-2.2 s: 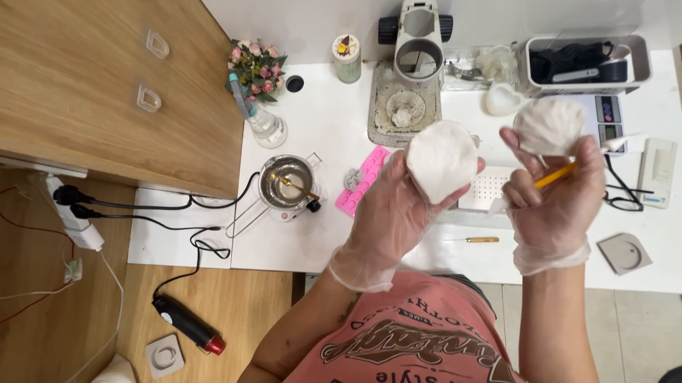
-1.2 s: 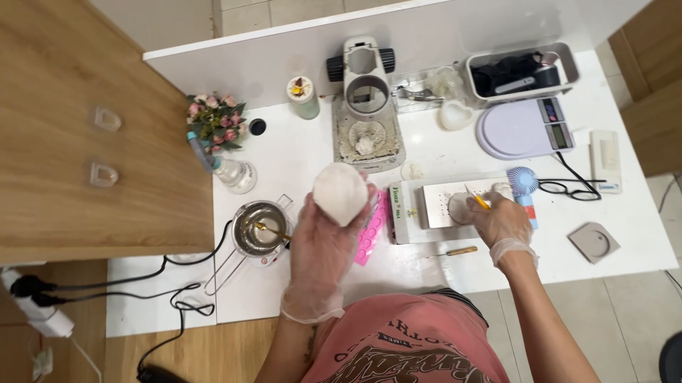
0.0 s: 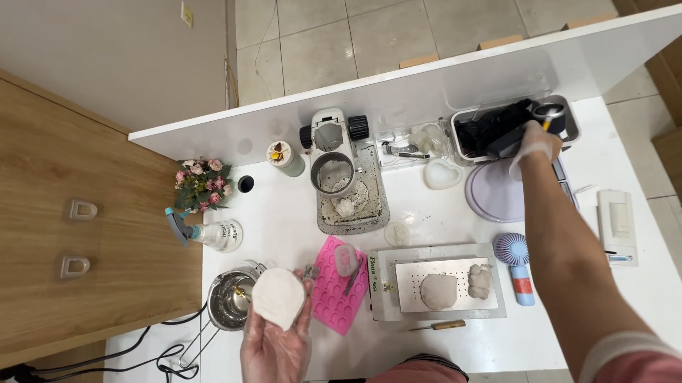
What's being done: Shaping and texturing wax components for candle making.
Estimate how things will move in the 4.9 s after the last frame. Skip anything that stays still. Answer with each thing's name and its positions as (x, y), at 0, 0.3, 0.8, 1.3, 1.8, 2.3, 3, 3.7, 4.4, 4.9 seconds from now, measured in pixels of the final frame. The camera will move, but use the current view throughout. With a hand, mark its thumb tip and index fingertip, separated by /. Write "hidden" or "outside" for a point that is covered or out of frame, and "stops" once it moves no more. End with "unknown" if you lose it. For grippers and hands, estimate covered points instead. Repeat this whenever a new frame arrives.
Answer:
large white wax petal: (278, 297) (292, 281) (292, 304) (292, 302) (294, 299) (291, 299) (287, 300) (289, 298) (286, 301) (284, 296)
small yellow-handled tool with white tip: (548, 121) (562, 162) (439, 292) (354, 325) (355, 344) (334, 339) (312, 337) (330, 302) (342, 321) (338, 316)
black handheld blower fan: (530, 127) (531, 182) outside outside outside outside outside outside outside outside
left hand: (253, 307)/(270, 273) (261, 285)/(288, 259) (258, 309)/(293, 284) (261, 298)/(294, 282) (265, 294)/(295, 276) (268, 288)/(298, 273) (257, 282)/(286, 264) (251, 292)/(291, 276) (252, 292)/(290, 278) (249, 292)/(284, 277)
right hand: (528, 123)/(531, 133) (545, 156)/(525, 156) (403, 302)/(401, 265) (358, 315)/(338, 278) (357, 325)/(333, 287) (341, 333)/(316, 292) (320, 319)/(285, 288) (332, 305)/(303, 266) (339, 309)/(324, 269) (344, 305)/(312, 268)

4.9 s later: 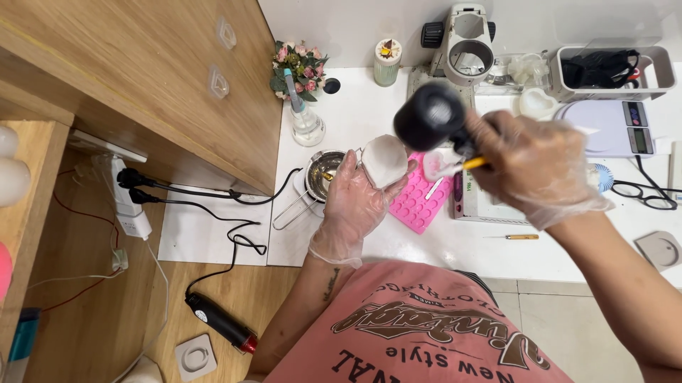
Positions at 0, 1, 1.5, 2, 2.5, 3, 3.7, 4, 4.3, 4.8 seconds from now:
large white wax petal: (385, 161) (393, 164) (406, 159) (417, 170) (428, 169) (449, 134) (422, 154) (403, 161) (385, 175) (382, 179)
small yellow-handled tool with white tip: (469, 165) (496, 172) (586, 105) (535, 120) (571, 51) (578, 53) (569, 23) (569, 14) (556, 16) (555, 25)
black handheld blower fan: (438, 120) (433, 150) (532, 120) (502, 146) (508, 78) (471, 96) (477, 62) (486, 48) (484, 45) (491, 48)
left hand: (351, 150)/(388, 143) (364, 148)/(398, 141) (376, 145)/(413, 141) (390, 159)/(422, 152) (398, 161)/(428, 147) (425, 119)/(452, 109) (394, 145)/(425, 139) (377, 152)/(406, 144) (359, 168)/(389, 157) (355, 174)/(385, 162)
right hand: (472, 160)/(464, 108) (463, 190)/(470, 143) (534, 140)/(537, 124) (508, 155)/(507, 151) (521, 102)/(518, 78) (510, 84)/(495, 64) (495, 79)/(488, 52) (499, 67)/(495, 41) (496, 63)/(495, 38) (502, 66)/(501, 40)

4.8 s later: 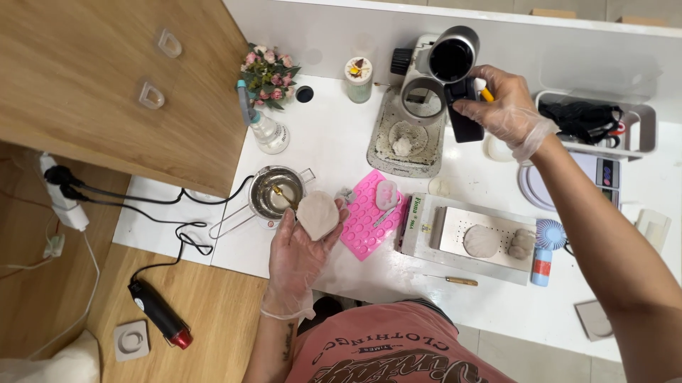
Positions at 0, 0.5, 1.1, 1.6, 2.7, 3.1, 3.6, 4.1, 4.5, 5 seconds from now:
large white wax petal: (318, 214) (343, 216) (341, 213) (306, 221) (329, 233) (349, 299) (379, 361) outside outside outside
small yellow-handled tool with white tip: (485, 91) (600, 129) (640, 126) (381, 275) (368, 217) (368, 217) hidden hidden hidden hidden
black handheld blower fan: (457, 81) (593, 120) (605, 68) stops
wooden-handled needle tool: (456, 280) (456, 280) (456, 280) (456, 280) hidden hidden outside outside outside outside
left hand: (289, 206)/(324, 195) (314, 205)/(354, 198) (310, 209)/(337, 181) (276, 213)/(312, 193) (296, 232)/(320, 201) (313, 300)/(335, 262) (343, 353)/(363, 331) outside/(362, 380) outside/(370, 377) (338, 378)/(374, 373)
right hand: (456, 108)/(460, 80) (597, 146)/(608, 134) (625, 146)/(625, 144) (384, 272)/(388, 273) (458, 244)/(444, 221) (458, 244)/(452, 223) outside outside outside outside

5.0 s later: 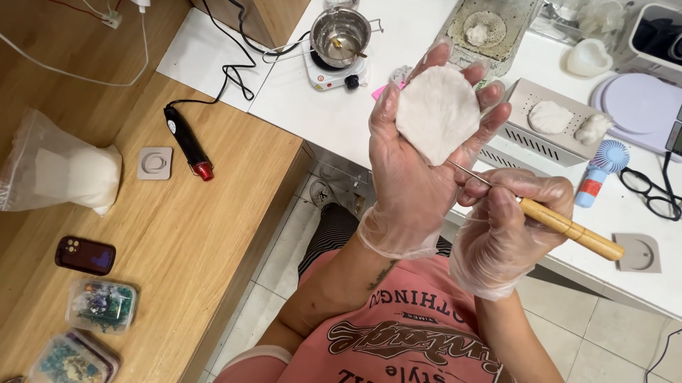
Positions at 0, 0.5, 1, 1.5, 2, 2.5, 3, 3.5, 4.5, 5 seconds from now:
wooden-handled needle tool: (548, 216) (543, 218) (536, 210) (541, 203) (548, 202) (567, 205) (552, 212) (564, 214) (573, 214) (575, 214)
right hand: (505, 191)/(514, 197) (505, 192)/(514, 196) (497, 183)/(508, 192) (499, 172)/(510, 182) (507, 170)/(516, 181) (525, 168)/(531, 179) (505, 177)/(518, 184) (521, 179)/(534, 186) (530, 177)/(539, 186) (533, 173)/(545, 183)

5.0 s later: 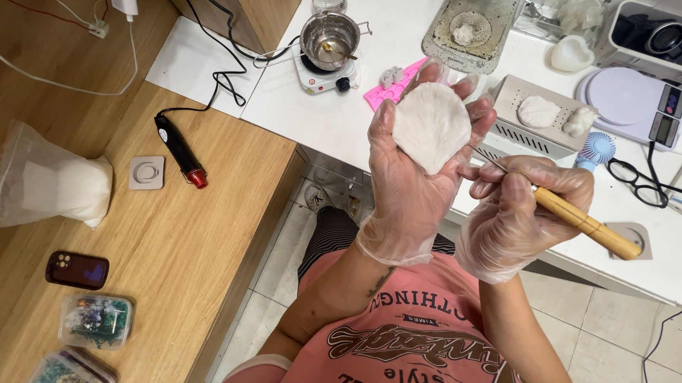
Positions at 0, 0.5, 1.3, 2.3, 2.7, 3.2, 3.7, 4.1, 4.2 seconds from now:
large white wax petal: (432, 127) (432, 126) (435, 130) (439, 134) stops
wooden-handled needle tool: (562, 207) (560, 206) (575, 193) (577, 185) (584, 184) (592, 185) (590, 180) stops
left hand: (384, 105)/(433, 80) (385, 106)/(431, 82) (390, 105)/(443, 87) (398, 103)/(454, 92) (399, 105)/(455, 94) (402, 105)/(456, 97) stops
right hand: (521, 170)/(533, 179) (518, 169)/(531, 180) (533, 159)/(542, 167) (537, 153)/(546, 165) (542, 153)/(554, 163) (550, 152)/(561, 165) (542, 149)/(552, 160) (545, 150)/(558, 160) (545, 150)/(558, 159)

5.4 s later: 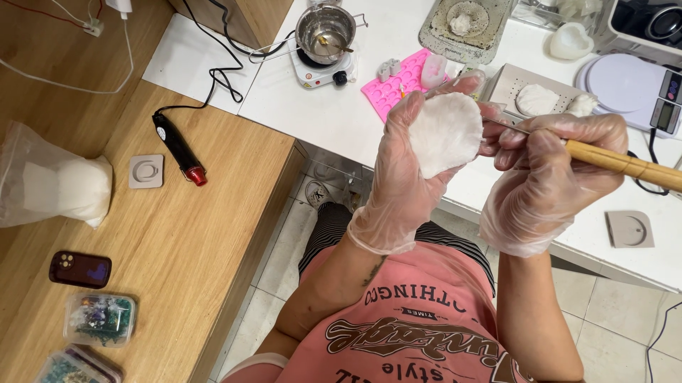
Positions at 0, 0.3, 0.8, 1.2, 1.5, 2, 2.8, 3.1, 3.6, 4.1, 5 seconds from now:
large white wax petal: (445, 133) (445, 134) (446, 133) (446, 135) (449, 136) (453, 141) (454, 144) (453, 144) (452, 146) stops
wooden-handled needle tool: (597, 156) (596, 150) (600, 145) (594, 143) (593, 138) (600, 112) (599, 88) (602, 88) (594, 89) (588, 89) (583, 87)
left hand: (411, 90)/(473, 91) (416, 86)/(476, 90) (419, 85)/(477, 90) (421, 92)/(481, 92) (424, 97)/(474, 102) (426, 96)/(487, 106) (435, 94)/(491, 115) (437, 95)/(487, 112) (438, 95)/(483, 111) (436, 96)/(485, 117) (438, 97)/(485, 122)
right hand: (548, 130)/(559, 140) (548, 125)/(561, 137) (560, 122)/(569, 136) (546, 122)/(559, 134) (542, 116)/(555, 126) (552, 102)/(563, 117) (544, 98)/(553, 100) (550, 91)/(562, 99) (537, 91)/(554, 100) (534, 95)/(547, 104) (530, 90)/(542, 99)

